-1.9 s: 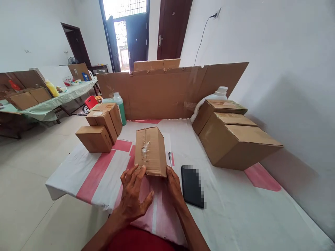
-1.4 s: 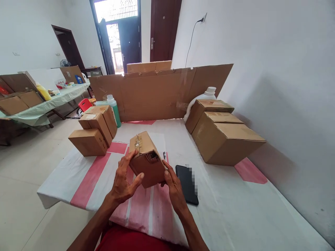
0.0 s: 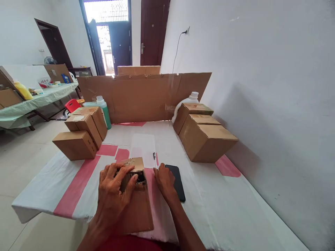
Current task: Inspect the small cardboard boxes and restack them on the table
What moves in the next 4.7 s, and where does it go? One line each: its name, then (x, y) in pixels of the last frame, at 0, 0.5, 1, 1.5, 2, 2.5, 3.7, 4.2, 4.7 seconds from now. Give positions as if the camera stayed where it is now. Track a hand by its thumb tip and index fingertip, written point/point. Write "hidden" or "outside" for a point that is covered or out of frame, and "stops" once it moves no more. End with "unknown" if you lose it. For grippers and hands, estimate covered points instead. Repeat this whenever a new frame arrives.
small taped cardboard box with printed label: (135, 197) (141, 197) (144, 197) (144, 197) (141, 197) (141, 196) (136, 162) (132, 175) (130, 177)
black and clear pen: (155, 162) (191, 169) (179, 183) (184, 182) (154, 174) (156, 178) stops
black smartphone: (177, 183) (177, 183) (177, 183) (177, 183) (177, 183) (172, 180) (141, 218) (145, 213) (172, 184)
left hand: (132, 175)/(135, 168) (146, 187)/(137, 157) (147, 189)/(141, 162) (151, 191)/(139, 162) (148, 190)/(136, 162) (146, 190)/(135, 163) (126, 182)/(135, 167) (130, 185)/(134, 167) (135, 164)/(126, 148)
right hand: (156, 169)/(157, 170) (173, 161)/(172, 164) (151, 177)/(150, 178) (156, 180)/(157, 188) (154, 181)/(155, 184) (168, 183)/(179, 182) (158, 199)/(127, 215) (162, 194)/(128, 213) (175, 171)/(173, 182)

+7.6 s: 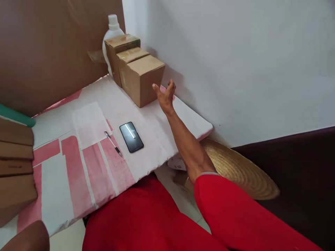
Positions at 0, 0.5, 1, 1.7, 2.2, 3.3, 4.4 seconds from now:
small cube-like cardboard box with torn corner: (146, 80) (146, 80) (146, 77) (57, 146) (74, 146) (66, 144) (62, 169)
black and clear pen: (113, 144) (113, 144) (113, 144) (113, 144) (113, 144) hidden (115, 137)

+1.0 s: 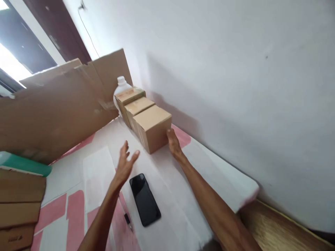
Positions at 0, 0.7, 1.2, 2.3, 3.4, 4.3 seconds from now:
small cube-like cardboard box with torn corner: (154, 128) (55, 223) (74, 219) (61, 231) outside outside
black and clear pen: (126, 215) (126, 215) (126, 215) hidden (121, 201) outside
left hand: (136, 152)/(132, 144) outside/(47, 233) outside/(61, 237) outside outside outside
right hand: (162, 131)/(164, 126) (79, 242)/(88, 212) (99, 227)/(108, 198) (92, 227)/(102, 198) (127, 216)/(125, 219) outside

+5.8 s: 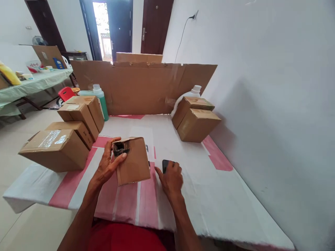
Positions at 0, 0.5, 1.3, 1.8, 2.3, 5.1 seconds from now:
small cube-like cardboard box with torn corner: (131, 160) (136, 159) hidden hidden hidden (42, 177)
black smartphone: (167, 169) (169, 177) (121, 182) (118, 183) (131, 179) (182, 179)
right hand: (157, 167)/(165, 166) (166, 176)/(169, 176) (135, 165)/(114, 173) (132, 168)/(112, 173) (146, 167)/(126, 170) (180, 145)/(176, 145)

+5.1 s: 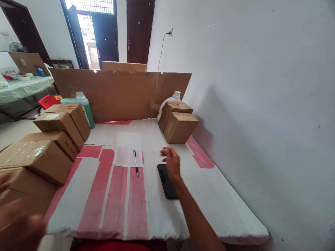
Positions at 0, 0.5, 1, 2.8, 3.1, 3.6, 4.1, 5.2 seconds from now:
small oblong cardboard box with torn corner: (181, 128) (181, 128) (164, 127) (116, 159) (103, 164) (96, 185) (109, 226) (110, 230)
right hand: (164, 148)/(161, 148) (188, 136)/(188, 134) (165, 146)/(169, 137) (142, 157)/(130, 154) (127, 159)/(127, 150) (114, 166)/(113, 156) (130, 196)/(129, 180) (131, 166)/(137, 169)

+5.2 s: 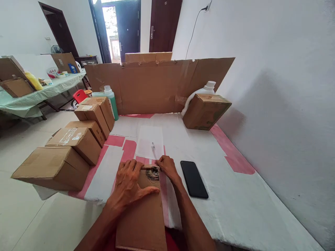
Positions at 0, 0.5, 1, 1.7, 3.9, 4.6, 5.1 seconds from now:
small oblong cardboard box with torn corner: (141, 209) (142, 211) (142, 207) (142, 209) hidden (142, 202) (143, 195)
black and clear pen: (155, 153) (179, 170) (184, 159) (169, 171) stops
black smartphone: (194, 179) (194, 179) (194, 179) (191, 176) (151, 205) (195, 178) (197, 180)
right hand: (154, 159)/(161, 162) (157, 167)/(158, 172) (171, 161)/(171, 166) (187, 178)/(197, 176) (166, 190)/(139, 195) (196, 169)/(197, 177) (202, 178)/(206, 179)

